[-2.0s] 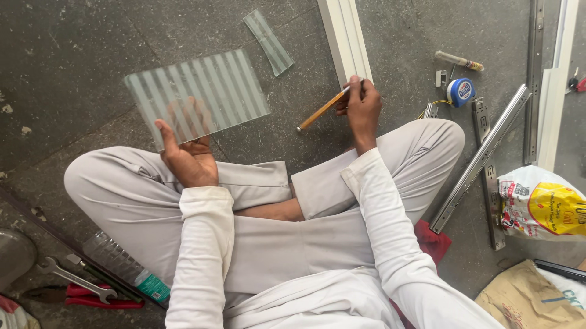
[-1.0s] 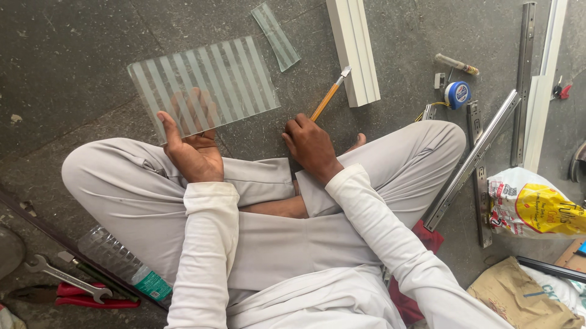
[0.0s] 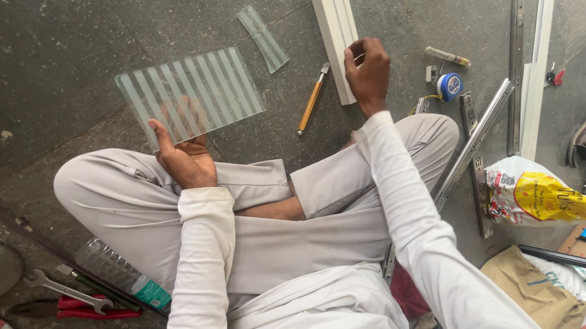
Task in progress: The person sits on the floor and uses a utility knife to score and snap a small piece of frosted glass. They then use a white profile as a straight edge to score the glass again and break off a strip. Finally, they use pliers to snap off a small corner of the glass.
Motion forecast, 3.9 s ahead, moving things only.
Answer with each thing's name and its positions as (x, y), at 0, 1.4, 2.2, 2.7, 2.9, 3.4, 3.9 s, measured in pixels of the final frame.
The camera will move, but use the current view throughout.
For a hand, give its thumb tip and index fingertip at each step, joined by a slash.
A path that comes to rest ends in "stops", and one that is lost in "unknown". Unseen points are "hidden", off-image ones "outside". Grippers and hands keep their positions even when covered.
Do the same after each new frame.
large striped frosted glass pane: (190, 97) (171, 92) (185, 93) (188, 91) (189, 94) (211, 97) (212, 96)
narrow striped glass offcut: (264, 39) (269, 44) (352, 48) (363, 58) (368, 61) (368, 41) (368, 41)
left hand: (151, 123)/(162, 107) (142, 122)/(150, 106) (146, 120)/(147, 108) (147, 128)/(147, 117) (150, 130)/(154, 116) (189, 136)/(200, 132) (184, 134)/(195, 138)
right hand: (348, 50)/(351, 52) (270, 65)/(289, 44) (355, 59)/(369, 51) (372, 49)/(372, 50) (368, 48)/(394, 43) (338, 72)/(373, 50) (505, 253)/(552, 232)

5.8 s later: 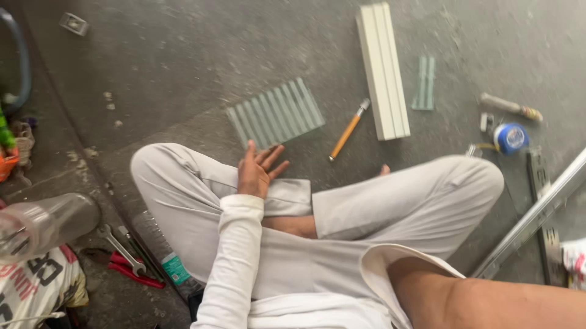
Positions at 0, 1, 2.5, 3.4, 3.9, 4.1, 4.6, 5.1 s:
large striped frosted glass pane: (276, 115) (270, 113) (257, 113) (306, 81) (283, 93) (273, 104) (278, 101) (280, 101)
orange-handled glass cutter: (349, 131) (352, 130) (250, 171) (239, 162) stops
short white grooved profile: (384, 72) (384, 72) (384, 72) (384, 72) (384, 72) (384, 72) (384, 72) (378, 61)
left hand: (248, 145)/(256, 147) (263, 145)/(269, 140) (219, 143)/(238, 140) (209, 138)/(229, 136) (206, 138)/(226, 136) (199, 142)/(219, 137) (196, 144)/(217, 138) (204, 141)/(226, 137)
right hand: outside (340, 136)/(351, 146) (279, 151)/(252, 91) (287, 111)/(302, 57) (302, 118)/(269, 103) (294, 121)/(264, 113) (293, 125)/(270, 107) (367, 119)/(402, 97)

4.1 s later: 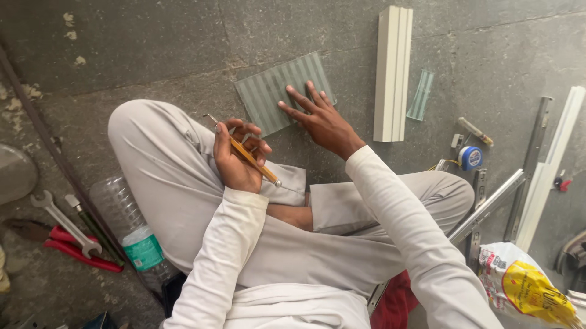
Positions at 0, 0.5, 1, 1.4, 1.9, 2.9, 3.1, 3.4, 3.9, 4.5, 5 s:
orange-handled glass cutter: (244, 152) (243, 152) (249, 153) (250, 152) (262, 159) (363, 213) (374, 211) (388, 181) (406, 160) (406, 160) (397, 159)
short white grooved profile: (393, 75) (393, 75) (392, 75) (364, 73) (314, 97) (346, 100) (346, 100) (334, 96) (323, 91) (329, 89) (327, 89)
left hand: (215, 126)/(239, 124) (210, 128)/(236, 125) (221, 125)/(245, 125) (225, 126)/(247, 125) (241, 125)/(260, 126) (334, 165)/(360, 159) (354, 160)/(376, 154) (319, 111)/(310, 99) (317, 107)/(300, 94) (322, 102)/(304, 87) (319, 103)/(302, 87)
right hand: (307, 118)/(280, 103) (306, 122)/(288, 99) (374, 131)/(410, 117) (361, 138)/(356, 127) (309, 162)/(341, 138) (347, 228)/(348, 188) (361, 208)/(361, 163) (395, 167)/(368, 144) (424, 150)/(398, 130) (424, 149)/(397, 130) (415, 147)/(386, 130)

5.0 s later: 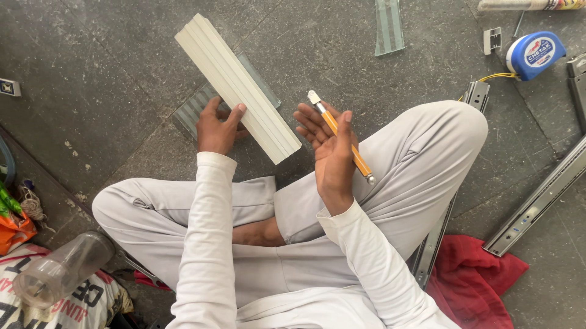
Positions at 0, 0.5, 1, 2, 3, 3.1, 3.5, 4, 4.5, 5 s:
orange-handled glass cutter: (342, 137) (296, 148) (342, 129) (332, 129) (327, 129) stops
left hand: (242, 106)/(226, 96) (240, 107)/(226, 96) (239, 106)/(222, 94) (242, 105)/(224, 60) (253, 126)/(219, 62) stops
right hand: (352, 116)/(320, 103) (281, 125)/(277, 114) (354, 111)/(329, 93) (339, 109)/(317, 93) (334, 107)/(309, 94) stops

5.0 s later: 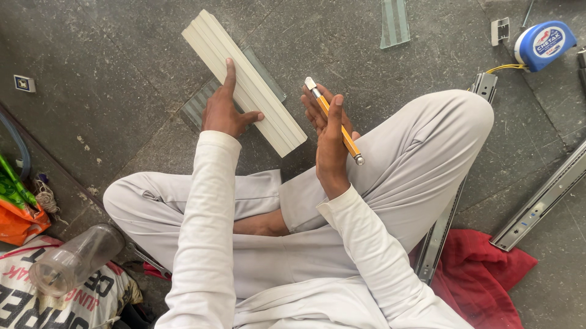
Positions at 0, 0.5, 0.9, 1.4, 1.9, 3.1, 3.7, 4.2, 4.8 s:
orange-handled glass cutter: (333, 120) (334, 120) (333, 120) (331, 120) (318, 94) (263, 46) (260, 48) stops
short white grooved profile: (244, 83) (244, 83) (244, 83) (244, 83) (243, 82) (241, 78) (241, 78) (239, 74) (239, 72)
left hand: (262, 121)/(229, 58) (262, 119)/(230, 57) (261, 117)/(230, 56) (276, 120)/(228, 57) (276, 117)/(226, 56) (278, 113)/(227, 52) (277, 111)/(227, 52) (277, 107)/(227, 51) (278, 105)/(229, 49)
right hand: (341, 100)/(316, 87) (340, 100)/(316, 86) (338, 100)/(315, 86) (337, 100)/(314, 86) (299, 76)/(290, 68) (242, 42)/(244, 43) (243, 45)/(244, 42) (239, 39)/(244, 43) (239, 38)/(245, 44)

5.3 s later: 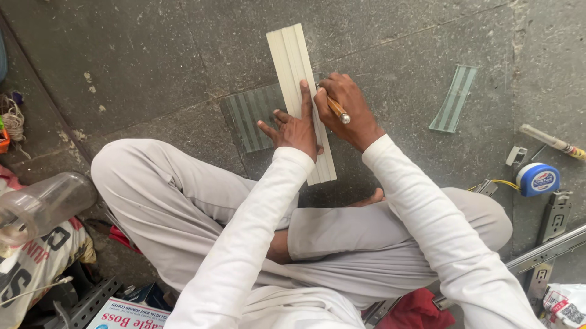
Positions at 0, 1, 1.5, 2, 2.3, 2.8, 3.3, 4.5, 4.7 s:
orange-handled glass cutter: (334, 106) (342, 86) (339, 79) (329, 71) (329, 75) (345, 144) (349, 118) (381, 151) (406, 165)
right hand: (322, 91)/(324, 93) (326, 75)/(327, 77) (322, 74)/(327, 83) (310, 64)/(321, 71) (311, 67)/(319, 66) (329, 139)/(340, 146) (331, 104)/(332, 103) (357, 143)/(365, 143) (388, 151)/(370, 141)

